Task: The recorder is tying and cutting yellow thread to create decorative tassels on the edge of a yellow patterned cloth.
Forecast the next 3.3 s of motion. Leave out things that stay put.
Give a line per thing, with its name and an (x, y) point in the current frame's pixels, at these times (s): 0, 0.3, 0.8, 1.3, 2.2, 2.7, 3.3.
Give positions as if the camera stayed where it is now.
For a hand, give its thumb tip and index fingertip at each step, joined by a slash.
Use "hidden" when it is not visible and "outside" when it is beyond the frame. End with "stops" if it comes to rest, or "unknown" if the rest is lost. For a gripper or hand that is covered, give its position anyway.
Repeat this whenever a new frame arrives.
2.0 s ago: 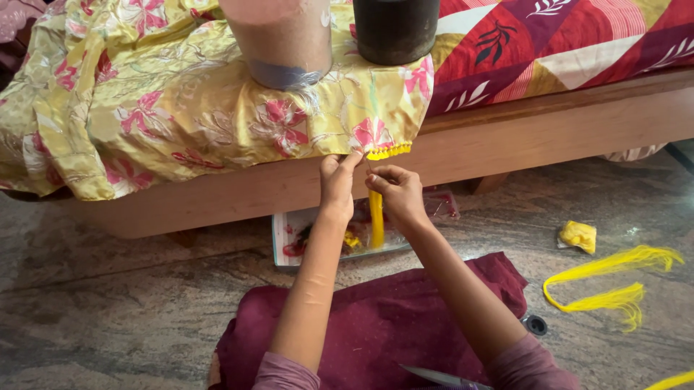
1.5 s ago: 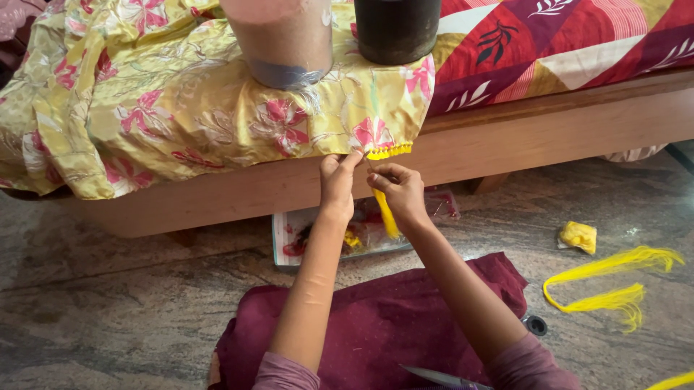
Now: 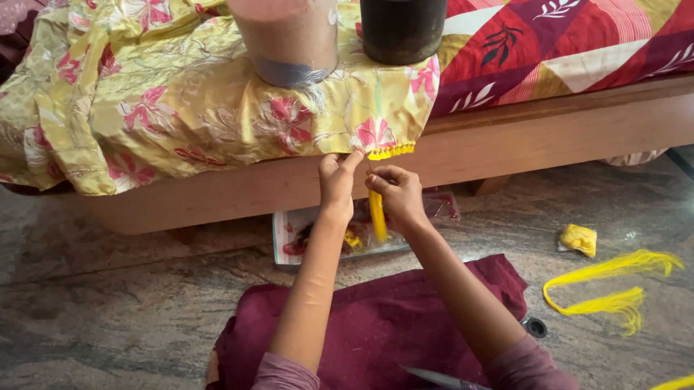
yellow thread bundle: (377, 214) (372, 214) (374, 213) (370, 217) (375, 201) (380, 203) (373, 198)
left hand: (359, 151)/(358, 145) (357, 152)/(356, 146) (360, 151)/(360, 149) (357, 148)/(365, 148) (368, 151)/(373, 146) (378, 151)/(375, 137) (372, 151)/(378, 147)
right hand: (370, 177)/(369, 175) (369, 179)/(369, 175) (369, 171)/(367, 168) (369, 173)/(367, 173) (372, 146)/(377, 135) (388, 137)/(388, 132) (379, 122)/(378, 117)

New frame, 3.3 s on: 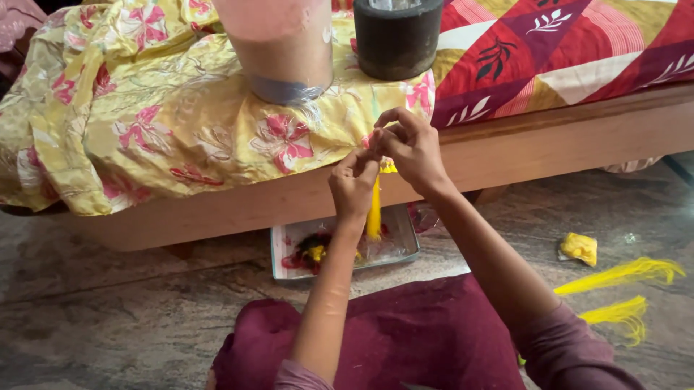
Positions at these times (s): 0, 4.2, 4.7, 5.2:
left hand: (373, 159)/(378, 155) (347, 156)/(351, 140) (343, 153)/(367, 159) (361, 167)/(353, 156)

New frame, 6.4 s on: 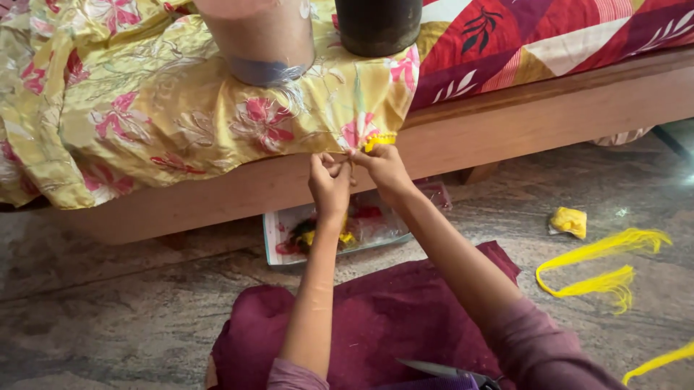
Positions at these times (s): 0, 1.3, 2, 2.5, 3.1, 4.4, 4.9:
yellow thread bundle: (346, 217) (359, 183) (353, 189) (356, 189) (362, 183) (366, 193) (361, 191)
purple comb: (434, 385) (407, 385) outside (418, 146) (417, 140) (452, 240) (393, 383)
left hand: (348, 160)/(333, 161) (348, 143)/(358, 147) (346, 143)/(354, 146) (347, 143)/(353, 146) (348, 144)/(355, 146) (361, 154)/(369, 160) (357, 161)/(365, 160)
right hand: (351, 152)/(347, 156) outside/(378, 385) (406, 385)/(401, 381) (403, 161)/(383, 156) (407, 151)/(386, 145) (439, 221)/(432, 220) (381, 363)/(376, 359)

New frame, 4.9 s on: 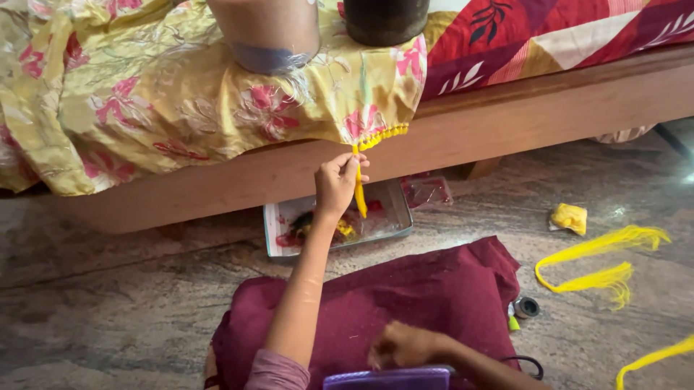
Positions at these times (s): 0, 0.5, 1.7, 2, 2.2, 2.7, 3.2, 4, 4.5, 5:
right hand: (377, 359)/(373, 355) (364, 150)/(358, 154) (363, 166)/(351, 174) (372, 187)/(359, 193) (369, 194)/(358, 200) (365, 195)/(357, 195) (359, 154)/(353, 157) (362, 163)/(354, 163) (362, 152)/(356, 156) (362, 163)/(352, 164)

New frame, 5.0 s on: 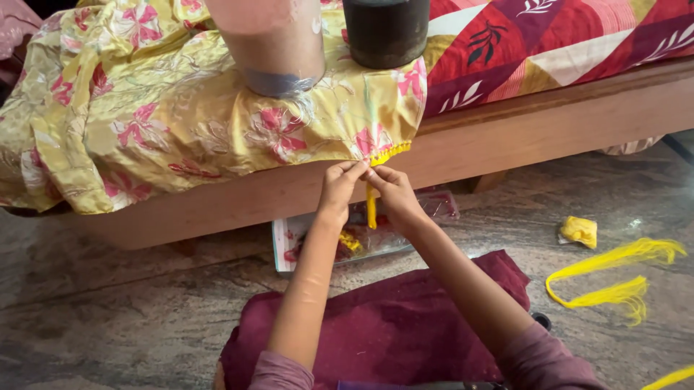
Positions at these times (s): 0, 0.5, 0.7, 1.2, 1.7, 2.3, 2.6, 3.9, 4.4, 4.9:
yellow thread bundle: (371, 200) (372, 202) (370, 197) (373, 211) (375, 209) (376, 209) (372, 211) (352, 194) (353, 198) (355, 191)
thin silver thread: hidden hidden hidden hidden (307, 116) (310, 108) (315, 121) hidden (609, 362) hidden
left hand: (364, 164)/(370, 170) (365, 166)/(367, 164) (362, 163)/(361, 163) (371, 176)/(364, 184) (366, 178)/(367, 182) (367, 175)/(369, 177) (366, 177)/(361, 186) (348, 162)/(344, 161) (349, 160)/(345, 158) (353, 158)/(351, 156)
right hand: (368, 170)/(358, 172) (369, 177)/(359, 180) (377, 186)/(367, 184) (341, 126)/(337, 117) (308, 114)/(312, 113) (313, 109)/(314, 108) (321, 122)/(324, 125) unknown

